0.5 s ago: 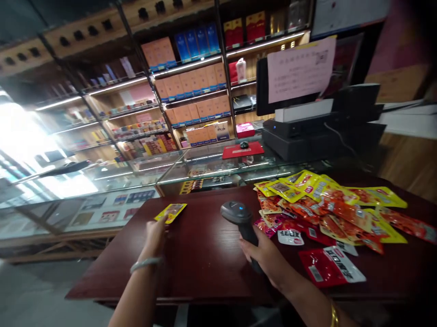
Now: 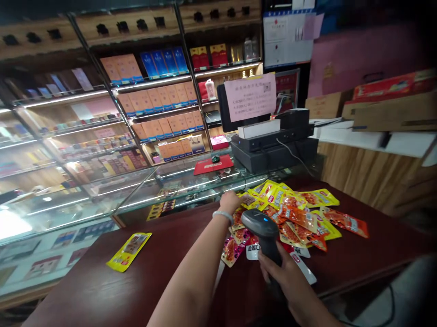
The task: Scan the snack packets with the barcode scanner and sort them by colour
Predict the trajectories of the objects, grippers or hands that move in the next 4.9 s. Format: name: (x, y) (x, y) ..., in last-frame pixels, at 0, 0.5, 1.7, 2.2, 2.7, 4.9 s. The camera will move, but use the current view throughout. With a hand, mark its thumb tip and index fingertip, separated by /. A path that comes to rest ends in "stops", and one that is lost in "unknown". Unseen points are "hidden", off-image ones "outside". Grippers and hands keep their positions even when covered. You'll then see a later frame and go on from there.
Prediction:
black barcode scanner: (265, 235) (268, 243) (186, 270) (221, 255) (254, 241) (289, 245)
yellow snack packet: (250, 202) (235, 205) hidden (138, 246) stops
yellow snack packet: (249, 202) (249, 202) (249, 202) (249, 202) (225, 197) (130, 263)
left hand: (246, 197)/(237, 198) (222, 198)/(221, 203) unknown
right hand: (255, 251)/(258, 252) (260, 259)/(263, 263) (180, 294)/(188, 290) unknown

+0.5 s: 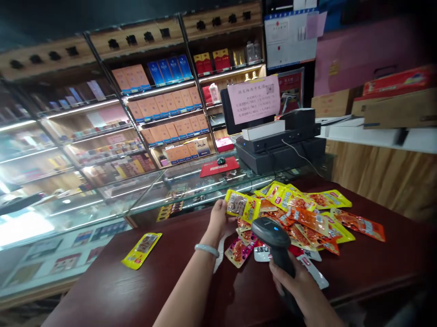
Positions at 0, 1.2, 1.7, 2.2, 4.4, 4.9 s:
black barcode scanner: (277, 243) (196, 269) (230, 255) (262, 241) (297, 246) hidden
yellow snack packet: (242, 206) hidden (151, 245) stops
yellow snack packet: (265, 203) (265, 203) (265, 203) (232, 198) (144, 260) (144, 260)
right hand: (268, 260)/(272, 263) (191, 291)/(198, 287) unknown

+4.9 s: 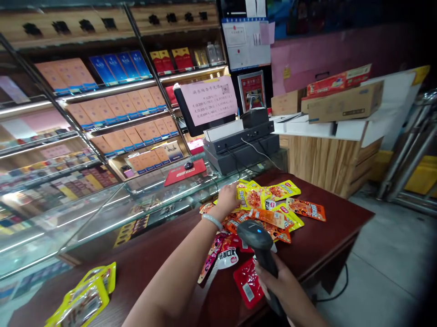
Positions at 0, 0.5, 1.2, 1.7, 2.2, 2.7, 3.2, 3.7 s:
black barcode scanner: hidden hidden outside outside (168, 301) (252, 258) (271, 247) (231, 256)
yellow snack packet: (250, 196) (186, 224) outside (67, 315) (82, 289) stops
yellow snack packet: hidden (251, 193) (251, 193) (251, 193) (251, 193) (251, 193) (246, 190) (189, 221)
left hand: (241, 201)/(239, 187) (173, 246)/(182, 246) outside outside/(64, 310) unknown

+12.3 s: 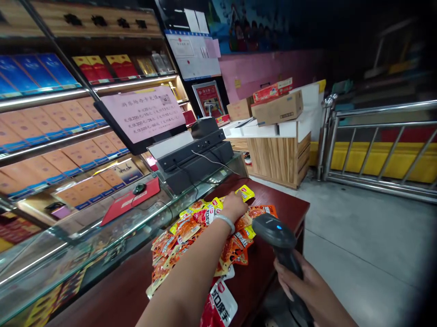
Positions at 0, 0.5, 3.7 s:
black barcode scanner: (280, 242) (268, 241) (203, 279)
yellow snack packet: (242, 194) (215, 186) hidden
left hand: (244, 205)/(241, 196) (217, 188)/(218, 182) (151, 229)/(153, 219)
right hand: (273, 260)/(275, 267) (262, 261)/(261, 260) (191, 320)/(201, 299)

